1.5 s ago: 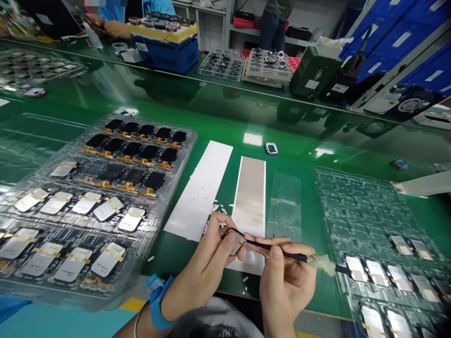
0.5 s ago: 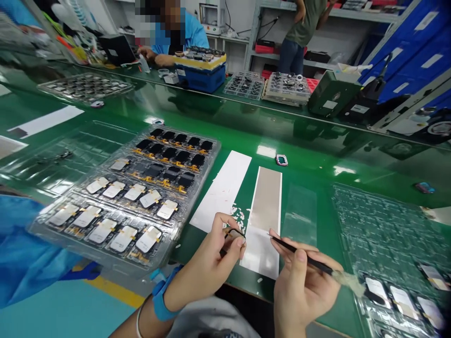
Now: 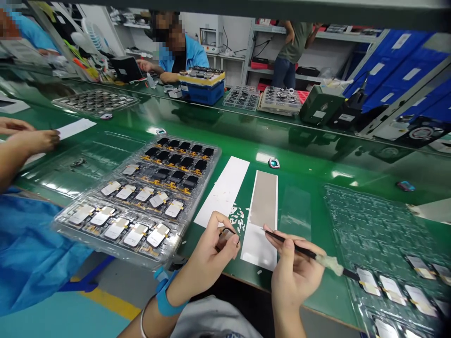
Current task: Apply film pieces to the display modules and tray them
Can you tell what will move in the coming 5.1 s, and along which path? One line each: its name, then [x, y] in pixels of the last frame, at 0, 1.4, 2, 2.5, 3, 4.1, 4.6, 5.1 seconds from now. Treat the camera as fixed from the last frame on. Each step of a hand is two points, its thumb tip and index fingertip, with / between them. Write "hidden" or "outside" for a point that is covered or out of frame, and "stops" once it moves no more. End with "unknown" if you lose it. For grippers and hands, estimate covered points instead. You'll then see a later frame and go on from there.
black tweezers with taped handle: [309, 253] hidden hidden [296, 246] [289, 238] [274, 221] [277, 215] [277, 220]
display module with orange flex cable: [227, 238] [125, 164] hidden hidden [148, 170] stops
display module with orange flex cable: [161, 175] [161, 175] [161, 175] [164, 173] [244, 230] [235, 218] [239, 222] [241, 223]
left hand: [235, 231]/[230, 233] [145, 160]/[142, 163] [140, 179]/[153, 171] [161, 174]/[163, 167] [248, 230]/[242, 231] [242, 212]/[243, 221] [246, 218]/[243, 223] [246, 220]/[244, 224]

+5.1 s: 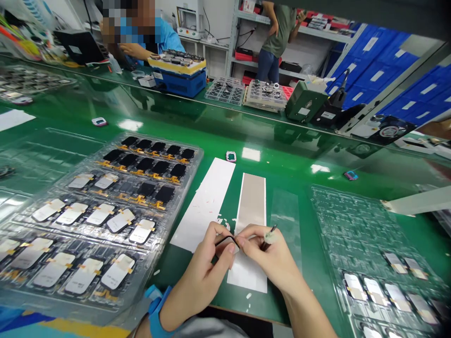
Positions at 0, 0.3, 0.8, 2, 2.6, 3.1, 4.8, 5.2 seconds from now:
black tweezers with taped handle: [268, 238] [268, 239] [267, 244] [309, 245] [309, 267] [298, 265] [293, 262] [315, 272]
display module with orange flex cable: [226, 245] [226, 246] [227, 246] [256, 261] [238, 247] [240, 246] [237, 248] [226, 273]
small gray film piece: hidden hidden hidden [270, 238] [258, 243] [245, 240] [241, 245] hidden
left hand: [232, 242]/[229, 245] [233, 244]/[231, 248] [234, 240]/[232, 245] [258, 263]/[265, 262] [246, 244]/[238, 241] [236, 236]/[237, 236] [235, 237]/[233, 240] [231, 274]/[224, 266]
right hand: [235, 239]/[235, 247] [235, 240]/[236, 249] [234, 241]/[237, 248] [298, 238]/[299, 240] [287, 253]/[293, 258] [279, 251]/[285, 256] [272, 251]/[277, 255] [298, 259]/[312, 263]

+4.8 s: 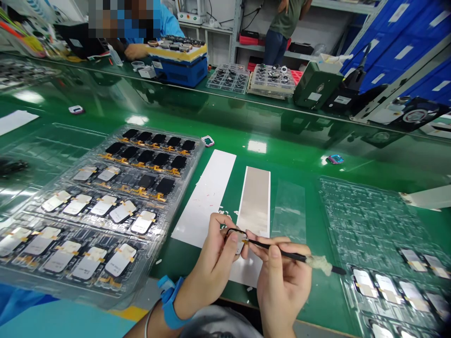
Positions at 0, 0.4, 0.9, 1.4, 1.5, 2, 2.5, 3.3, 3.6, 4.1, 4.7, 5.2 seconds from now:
black tweezers with taped handle: [296, 256] [320, 268] [315, 262] [311, 257] [314, 262] [329, 271] [253, 274] [247, 222] [250, 221] [260, 225] [257, 234] [258, 228]
display module with orange flex cable: [237, 240] [224, 266] [121, 177] [123, 178] stops
display module with orange flex cable: [146, 182] [146, 182] [146, 182] [148, 179] [149, 181] [188, 237] [222, 238] [205, 232] [210, 234] [214, 235] stops
left hand: [234, 229]/[233, 233] [229, 267]/[223, 258] [129, 167]/[126, 171] [147, 183]/[153, 173] [136, 182]/[152, 162] [195, 240]/[197, 240] [235, 235]/[237, 237] [217, 223]/[213, 235] [217, 227]/[215, 234] [223, 230]/[223, 233] [219, 227]/[221, 231] [226, 230]/[222, 233]
right hand: [274, 245]/[279, 249] [302, 254]/[317, 258] unknown

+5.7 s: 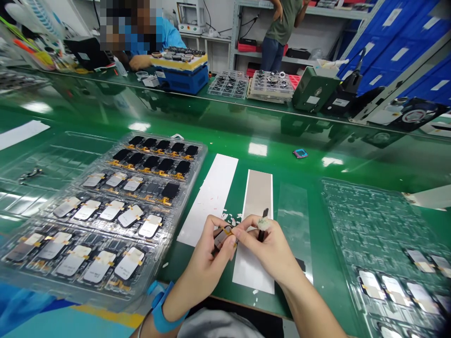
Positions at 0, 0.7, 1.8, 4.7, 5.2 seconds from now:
black tweezers with taped handle: [262, 228] [264, 257] [268, 239] hidden hidden
display module with orange flex cable: [223, 237] [223, 236] [226, 244] [235, 235] [235, 230]
left hand: [231, 233]/[227, 236] [221, 225]/[223, 230] [227, 239]/[226, 243] [245, 241]/[231, 237] [245, 240]/[233, 236]
right hand: [230, 229]/[235, 237] [240, 243]/[234, 235] [235, 242]/[238, 248] unknown

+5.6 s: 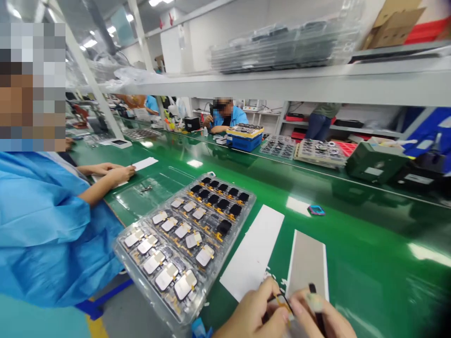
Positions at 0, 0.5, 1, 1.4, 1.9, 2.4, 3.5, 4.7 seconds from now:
display module with orange flex cable: [280, 307] [287, 322] outside outside outside [298, 323] [294, 312] [207, 228]
small gray film piece: hidden hidden hidden hidden [324, 327] [337, 336] [297, 311] hidden
left hand: [297, 318]/[279, 309] [291, 324]/[300, 337] outside outside outside [305, 329]/[309, 334] [290, 298]/[295, 309] [221, 233]/[218, 238]

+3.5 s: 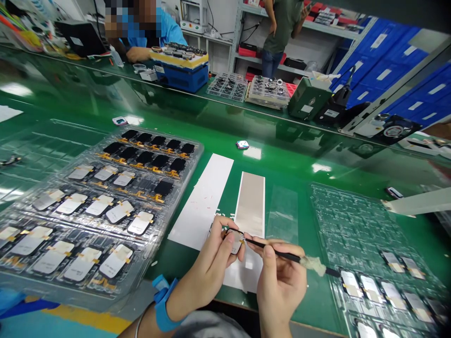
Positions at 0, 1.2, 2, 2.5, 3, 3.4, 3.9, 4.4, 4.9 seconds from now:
black tweezers with taped handle: [292, 257] [291, 265] [282, 260] [287, 260] [298, 267] [297, 266] [289, 266] [316, 260] [266, 268]
display module with orange flex cable: [235, 240] [120, 195] hidden hidden hidden hidden hidden hidden [138, 184]
display module with orange flex cable: [163, 189] [163, 189] [163, 189] hidden hidden hidden [165, 181] [177, 207] [232, 241]
left hand: [233, 229]/[237, 235] [147, 196]/[148, 202] [143, 181]/[147, 186] unknown
right hand: [269, 245]/[271, 248] [268, 249]/[280, 254] [268, 246]/[280, 251] [271, 247]/[278, 229] [275, 253]/[275, 255] [269, 251]/[279, 253] [268, 252]/[276, 258] [290, 250]/[283, 247] [248, 243]/[243, 241]

